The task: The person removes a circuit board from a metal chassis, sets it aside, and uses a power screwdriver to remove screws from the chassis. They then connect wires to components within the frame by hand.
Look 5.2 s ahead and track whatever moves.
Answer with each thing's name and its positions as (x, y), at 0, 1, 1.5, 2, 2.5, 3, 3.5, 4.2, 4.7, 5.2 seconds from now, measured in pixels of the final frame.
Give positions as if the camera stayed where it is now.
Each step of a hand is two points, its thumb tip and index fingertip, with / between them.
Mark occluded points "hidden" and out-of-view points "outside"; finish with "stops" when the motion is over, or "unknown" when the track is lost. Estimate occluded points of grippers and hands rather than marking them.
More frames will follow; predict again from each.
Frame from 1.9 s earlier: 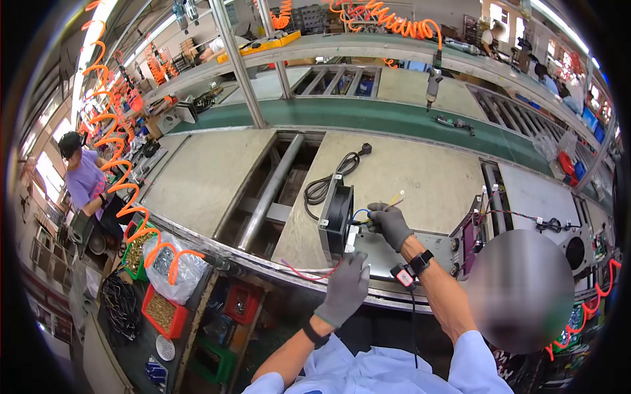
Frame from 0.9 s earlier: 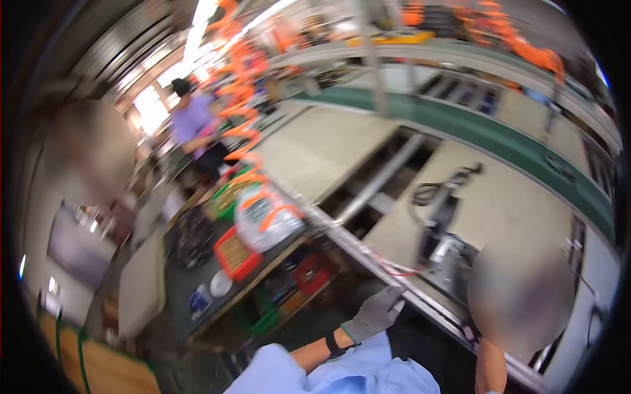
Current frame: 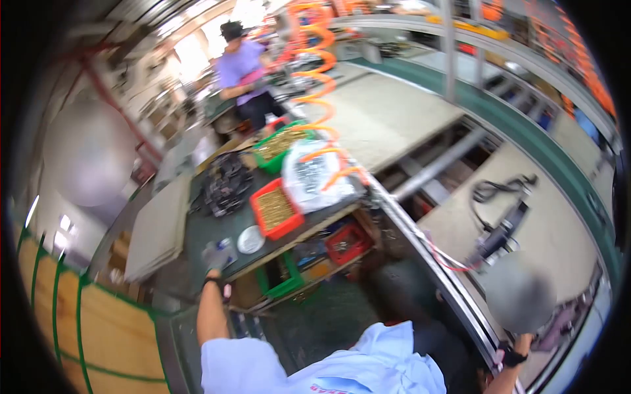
circuit board with blue capacitors: (223, 253) (507, 313) (520, 286) stops
pneumatic screwdriver with orange hose: (604, 162) (604, 162) (604, 162) (604, 162) (604, 162) (604, 162) (604, 162) (612, 158) (602, 209) (546, 310)
left hand: (229, 248)/(216, 245) (513, 326)/(526, 286) (528, 289)/(533, 266) (529, 286)/(536, 264) (527, 286)/(532, 269) (528, 294)/(533, 267) (489, 309)/(499, 289) (483, 308)/(492, 291) (377, 257)/(375, 249) (261, 239)/(256, 231)
right hand: (535, 280)/(535, 274) (529, 318)/(518, 315) (533, 307)/(539, 299) (528, 310)/(536, 295) (525, 308)/(530, 297) (518, 322)/(527, 306) unknown

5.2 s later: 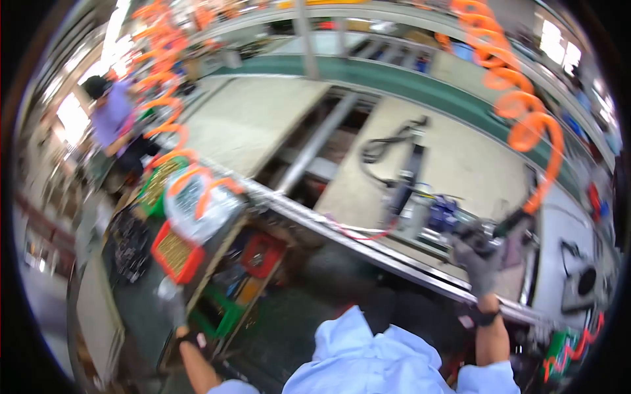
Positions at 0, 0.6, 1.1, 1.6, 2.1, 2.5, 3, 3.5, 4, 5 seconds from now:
pneumatic screwdriver with orange hose: (490, 234) (496, 249) (509, 264) (511, 263) (505, 263) (496, 256) (522, 238) (513, 228) (492, 254) (461, 199)
small round dish of screws: (169, 290) (391, 286) (442, 283) (442, 281) (441, 281) (442, 281) (441, 281) (441, 280) (442, 282) hidden
left hand: (177, 288)/(169, 281) (400, 302)/(392, 266) (445, 298)/(449, 267) stops
right hand: (459, 240)/(462, 233) (472, 245)/(481, 232) (485, 258)/(497, 246) (483, 256)/(492, 246) (469, 255)/(481, 243) (461, 254)/(472, 242) (492, 237)/(505, 222) (483, 227)/(489, 219) (462, 249)/(473, 236) (436, 202)/(440, 196)

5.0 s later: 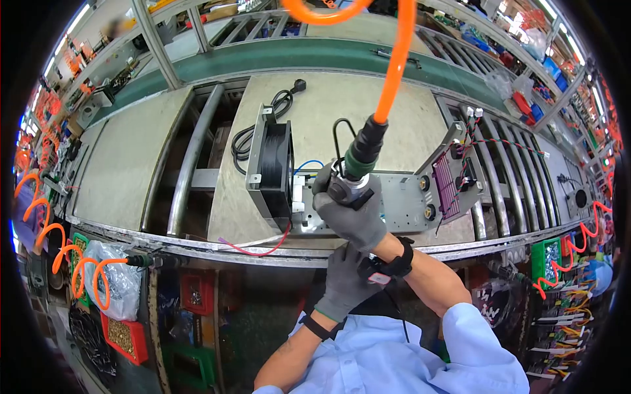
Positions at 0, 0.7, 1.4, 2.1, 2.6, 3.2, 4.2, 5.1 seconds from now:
pneumatic screwdriver with orange hose: (352, 177) (431, 219) (436, 197) (420, 118) (429, 136) (438, 213) (429, 158) (332, 105)
small round dish of screws: hidden (381, 265) (377, 262) (377, 258) (378, 264) (379, 261) (371, 259) (370, 256)
right hand: (318, 193)/(320, 184) (381, 229)/(393, 209) (390, 211)/(398, 189) (388, 130)/(397, 126) (391, 140)/(398, 136) (388, 221)/(397, 202) (367, 184)/(376, 158) (312, 127)/(317, 122)

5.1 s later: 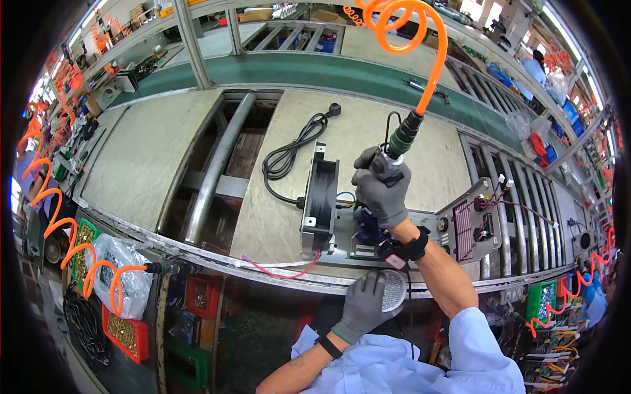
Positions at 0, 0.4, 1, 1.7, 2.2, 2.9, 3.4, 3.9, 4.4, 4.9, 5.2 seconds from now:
pneumatic screwdriver with orange hose: (389, 160) (391, 158) (373, 38) (421, 43) (416, 47) stops
small round dish of screws: (390, 291) (391, 291) (364, 295) (350, 282) (319, 308) (141, 378) stops
yellow wire: (374, 201) (374, 201) (374, 201) (374, 201) (374, 201) (363, 216) (354, 227) (352, 221) (360, 211) (366, 202) (369, 197)
black wire: hidden hidden hidden hidden hidden hidden (361, 240) (363, 236) (358, 259) (376, 264) (382, 266)
left hand: (400, 302)/(383, 275) (399, 301)/(384, 274) (376, 306)/(357, 278) (363, 301)/(338, 265) (337, 315)/(302, 291) (145, 373)/(135, 378) (225, 340)/(212, 329) (360, 246)/(360, 238) (375, 200)/(369, 198) (356, 189)/(349, 185) (375, 253)/(377, 241)
right hand: (359, 170)/(364, 166) (362, 169)/(367, 164) (357, 39)/(357, 47) (410, 40)/(413, 48) (337, 166)/(343, 166) (365, 202)/(372, 196) (371, 241)/(374, 253) (373, 248)/(375, 259) (362, 278)/(361, 274) (383, 283)/(378, 291) (391, 274)/(379, 282)

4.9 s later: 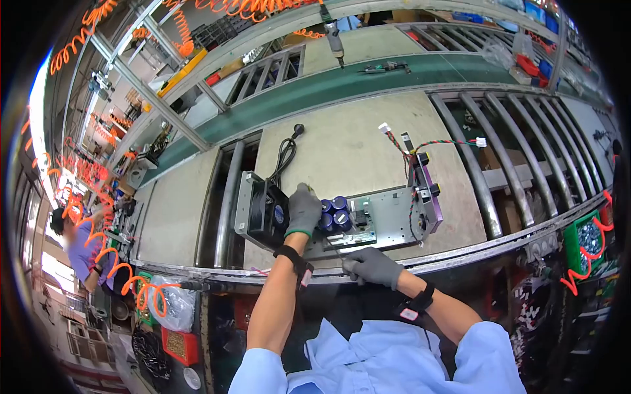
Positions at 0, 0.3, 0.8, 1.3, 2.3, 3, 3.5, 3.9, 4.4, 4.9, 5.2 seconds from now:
black wire: (334, 249) (339, 250) (328, 239) (334, 253) (336, 235) (333, 235) (332, 237) (334, 236) stops
left hand: (310, 191)/(306, 189) (324, 240)/(325, 229) (325, 245)/(325, 235) (324, 248)/(325, 236) (321, 243)/(318, 232) stops
right hand: (343, 265)/(346, 274) (345, 255)/(343, 265) (331, 264)/(341, 273) (325, 273)/(336, 280) (345, 240)/(339, 235) (342, 241)/(338, 235) (342, 241)/(336, 237) (341, 241)/(334, 236) (342, 242)/(336, 237) stops

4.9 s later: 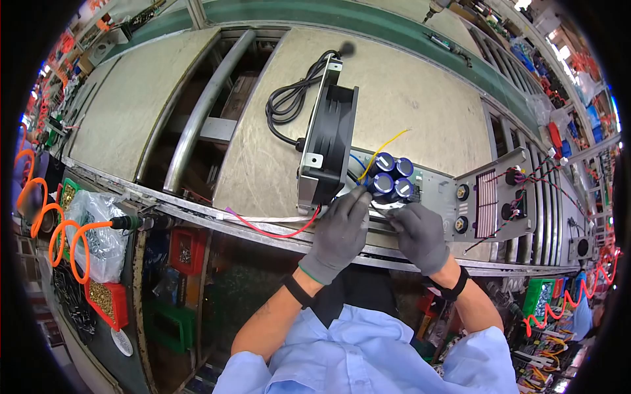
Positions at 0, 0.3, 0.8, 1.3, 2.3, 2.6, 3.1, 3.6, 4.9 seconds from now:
black wire: (378, 209) (378, 209) (352, 175) stops
white flat cable: (271, 219) (271, 219) (316, 241) (358, 260) (374, 196) (386, 190) (385, 186) (392, 171) (392, 171)
red wire: (279, 236) (279, 236) (298, 228) (349, 250) (349, 230) (356, 228) (348, 227) (341, 227) (386, 197)
left hand: (364, 212)/(368, 193) (364, 213)/(369, 194) (288, 237)/(285, 229) (366, 253)/(363, 264) (362, 249)/(348, 243) (369, 231)/(378, 203) (359, 212)/(360, 182) (351, 258)/(344, 253) (382, 232)/(382, 224)
right hand: (393, 222)/(394, 218) (394, 223)/(394, 218) (405, 232)/(409, 215) (372, 296)/(375, 301) (407, 214)/(406, 210) (402, 219)/(403, 213) (405, 235)/(401, 213) (388, 279)/(381, 272) (444, 204)/(443, 196)

